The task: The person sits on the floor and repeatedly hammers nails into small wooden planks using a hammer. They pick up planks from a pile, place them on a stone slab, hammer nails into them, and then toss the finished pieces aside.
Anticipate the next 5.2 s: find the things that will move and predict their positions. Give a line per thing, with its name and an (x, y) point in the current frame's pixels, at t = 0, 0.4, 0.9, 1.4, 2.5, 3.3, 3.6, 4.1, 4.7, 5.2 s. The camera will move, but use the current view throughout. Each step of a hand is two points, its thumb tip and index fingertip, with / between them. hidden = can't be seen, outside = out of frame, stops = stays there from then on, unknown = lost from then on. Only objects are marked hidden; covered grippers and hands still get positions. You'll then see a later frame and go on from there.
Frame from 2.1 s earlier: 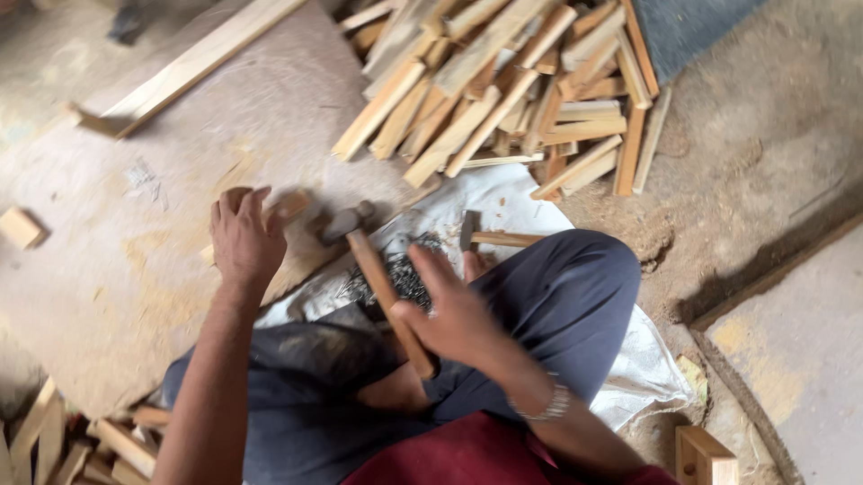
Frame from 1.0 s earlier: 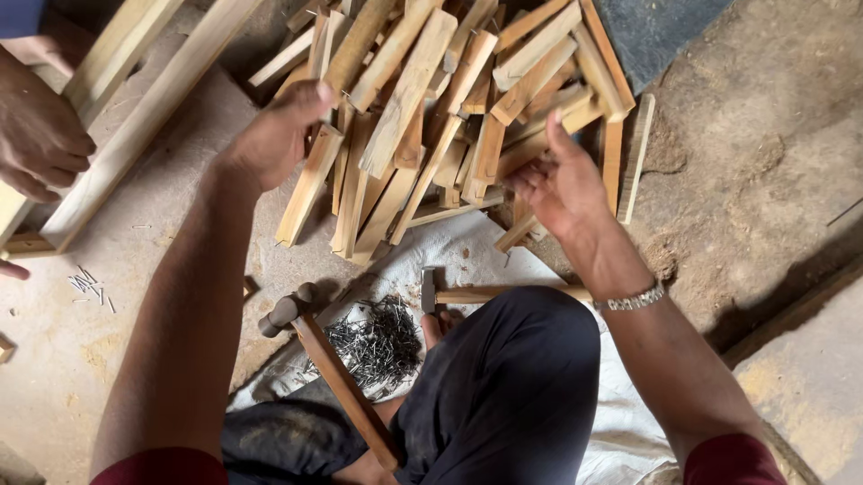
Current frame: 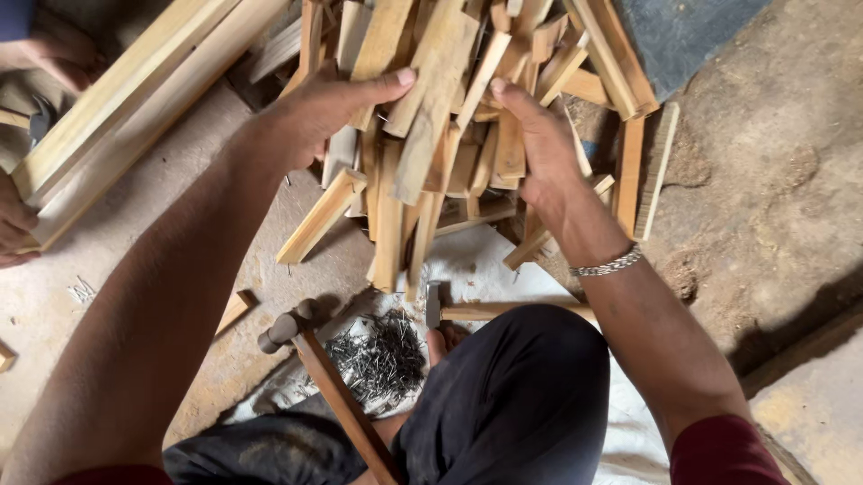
first bunch of short wooden planks: (429, 115) (438, 116) (598, 50) outside outside hidden hidden hidden hidden hidden
second bunch of short wooden planks: hidden hidden hidden (528, 157) (528, 159) (486, 136) (485, 136) (515, 125) outside hidden
left hand: (408, 90)/(387, 93) (418, 108)/(371, 85) outside (586, 41)/outside (468, 163)/(404, 155) (480, 141)/(442, 145) (480, 147)/(433, 149) (510, 153)/(488, 140) outside (407, 269)/(397, 230)
right hand: (496, 82)/(487, 83) (495, 104)/(492, 104) outside outside (575, 156)/(604, 139) (512, 135)/(550, 122) (505, 156)/(560, 113) (524, 171)/(526, 130) outside (548, 258)/(554, 214)

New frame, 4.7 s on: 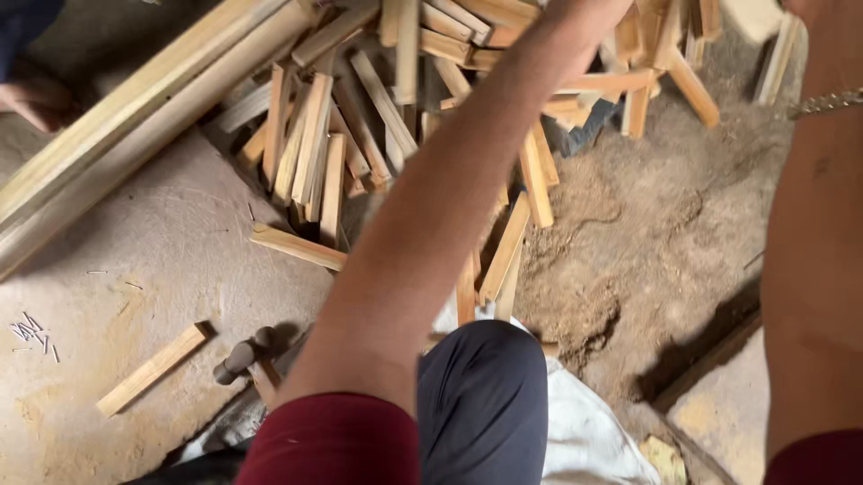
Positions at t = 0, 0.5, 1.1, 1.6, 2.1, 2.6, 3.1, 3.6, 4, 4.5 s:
ball-peen hammer with wooden handle: (267, 385) (267, 385) (322, 374) (315, 388) (320, 384) (313, 393) (316, 393) (295, 417) stops
short tan-brown wooden plank: hidden hidden hidden hidden hidden hidden (240, 347) (240, 347) (387, 210) outside
left hand: (629, 2)/outside (364, 297)/(354, 261) outside (335, 386)/(335, 375) (351, 370)/(353, 359) (339, 375)/(339, 364) (305, 384)/(313, 367) (304, 384)/(312, 375) (307, 387)/(307, 377) (269, 443)/(267, 405)
right hand: (721, 45)/(729, 27) (485, 283)/(489, 245) (351, 402)/(363, 353) (356, 391)/(347, 373) (352, 387)/(345, 368) (343, 400)/(338, 380) (328, 415)/(335, 392) (349, 361)/(353, 313) (442, 192)/(434, 155) (297, 451)/(268, 425)

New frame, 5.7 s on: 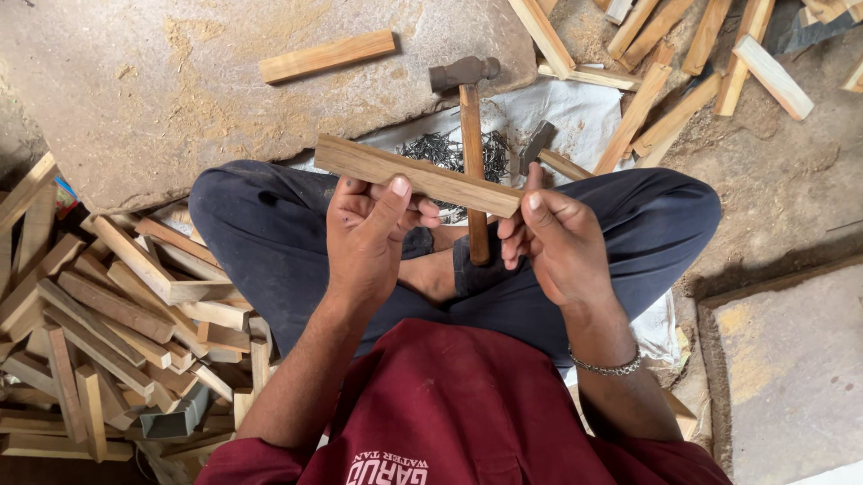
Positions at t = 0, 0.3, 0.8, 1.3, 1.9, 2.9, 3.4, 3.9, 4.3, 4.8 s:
short tan-brown wooden plank: (418, 176) (430, 177) (472, 192) (411, 198) (579, 162) hidden hidden (641, 318) stops
left hand: (396, 182)/(398, 171) (401, 185)/(403, 176) (427, 197)/(429, 159) (392, 187)/(382, 173) (559, 202)/(550, 153) (162, 158)/(159, 160) (429, 164)/(428, 159) (416, 162)/(413, 162) (411, 159)/(411, 157) (373, 142)/(382, 133)
right hand: (534, 194)/(511, 214) (527, 194)/(507, 218) (510, 234)/(508, 239) (554, 154)/(550, 140) (569, 220)/(583, 179) (669, 203)/(726, 179) (468, 178)/(471, 175) (456, 172)/(453, 171) (449, 171)/(448, 173) (458, 172)/(452, 163)

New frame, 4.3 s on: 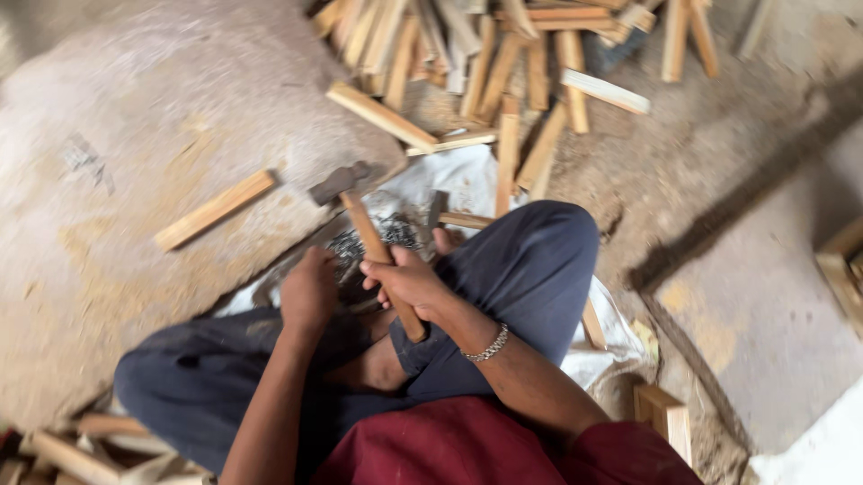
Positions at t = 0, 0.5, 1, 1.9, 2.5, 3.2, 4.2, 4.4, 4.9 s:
ball-peen hammer with wooden handle: (374, 245) (371, 244) (367, 245) (300, 201) (247, 182) (294, 196) (364, 230) (361, 229) (349, 222)
short golden wooden plank: (214, 209) (214, 209) (214, 209) (205, 213) (199, 213) (200, 212) (200, 212) (186, 219) (186, 219)
left hand: (330, 263)/(330, 260) (286, 263)/(292, 251) (262, 174)/(259, 166) (279, 176)/(244, 152) (285, 175)/(217, 149) (261, 188)/(206, 149) (164, 232)/(156, 248) (311, 243)/(305, 242) (360, 263)/(361, 258)
right hand: (363, 264)/(367, 264) (371, 262)/(368, 254) (371, 262)/(366, 254) (358, 253)/(351, 203) (317, 235)/(308, 190) (342, 238)/(331, 195) (375, 257)/(382, 205) (375, 257)/(382, 205) (371, 243)/(373, 193)

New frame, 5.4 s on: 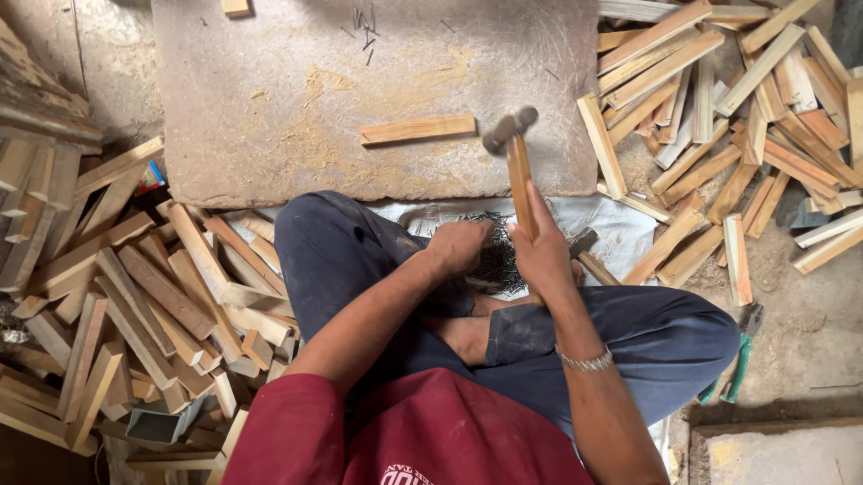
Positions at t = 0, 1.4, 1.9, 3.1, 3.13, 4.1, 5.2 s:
ball-peen hammer with wooden handle: (522, 191) (543, 236) (543, 168) (523, 142) (528, 137) (519, 155) (537, 228)
left hand: (476, 247)/(482, 239) (456, 115)/(466, 116) (471, 127)/(463, 90) (473, 129)/(450, 74) (473, 130)/(450, 74) (447, 127)/(441, 73) (683, 149)/(703, 98)
right hand: (509, 215)/(530, 168) (527, 261)/(547, 225) (525, 225)/(555, 185) (514, 205)/(536, 167) (515, 203)/(539, 165) (507, 202)/(530, 164) (649, 414)/(673, 415)

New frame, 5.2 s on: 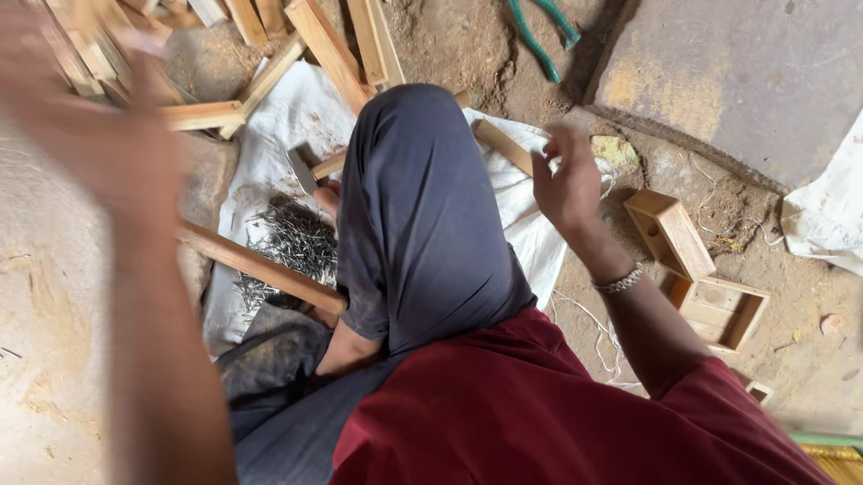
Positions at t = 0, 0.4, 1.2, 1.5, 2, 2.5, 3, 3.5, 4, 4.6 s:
short tan-brown wooden plank: (504, 145) (528, 81) (294, 323) (298, 304) (303, 332) (311, 363) (314, 345) (290, 317) (255, 332) (205, 301)
green-handled pliers: (539, 22) (539, 22) outside outside (359, 190) (307, 256) (319, 230) (284, 216) (342, 187) (334, 293)
left hand: (116, 50)/outside (346, 188)/(266, 135) (269, 311)/(251, 283) (273, 292)/(241, 254) (294, 312)/(261, 257) (309, 333)/(271, 275) (305, 314)/(279, 261) (262, 296)/(254, 280) (207, 316)/(215, 296) (150, 295)/(162, 243)
right hand: (534, 147)/(546, 121) (525, 125)/(541, 113) (514, 35)/(544, 4) outside/(524, 3) (385, 207)/(386, 203) (333, 241)/(328, 234) (357, 192)/(314, 193) (317, 246)/(281, 210) (380, 246)/(318, 183) (374, 271)/(280, 274)

